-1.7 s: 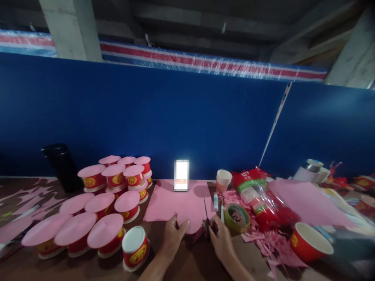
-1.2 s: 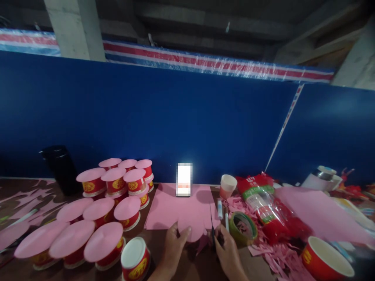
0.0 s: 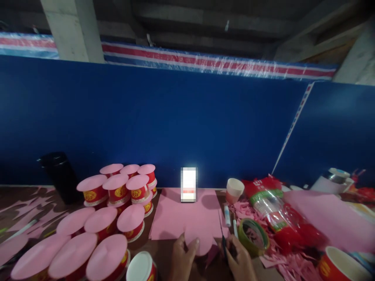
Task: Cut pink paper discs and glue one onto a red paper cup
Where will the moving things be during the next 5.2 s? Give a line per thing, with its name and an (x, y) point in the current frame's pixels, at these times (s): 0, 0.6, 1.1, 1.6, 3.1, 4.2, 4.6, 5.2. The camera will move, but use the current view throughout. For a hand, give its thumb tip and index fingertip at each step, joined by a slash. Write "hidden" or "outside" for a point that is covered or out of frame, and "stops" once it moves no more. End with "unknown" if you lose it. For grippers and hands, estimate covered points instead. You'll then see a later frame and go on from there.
black-handled scissors: (223, 239) (221, 240) (221, 239) (223, 241) (218, 245) stops
right hand: (223, 244)/(227, 252) (221, 245)/(226, 250) (223, 245)/(226, 253) (224, 245)/(226, 246) (216, 252)/(215, 240) (217, 262)/(213, 243) stops

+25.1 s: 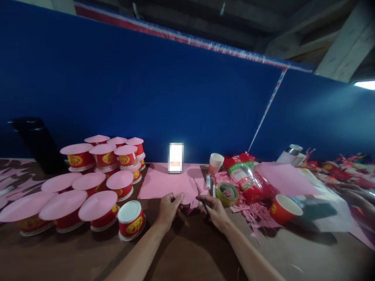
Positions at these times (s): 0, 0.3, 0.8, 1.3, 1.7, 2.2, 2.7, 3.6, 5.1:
left hand: (183, 193)/(182, 201) (183, 193)/(181, 201) (182, 193)/(181, 200) (181, 191)/(180, 199) (179, 191)/(178, 199) (177, 190)/(177, 198) (176, 190)/(175, 197) (179, 191)/(177, 196) (182, 194)/(182, 199)
right hand: (198, 204)/(196, 199) (198, 204)/(196, 199) (198, 204)/(196, 199) (198, 205)/(196, 199) (198, 205)/(195, 200) (198, 205)/(195, 202) (200, 201)/(198, 198) (197, 199)/(197, 191) (198, 200)/(200, 192)

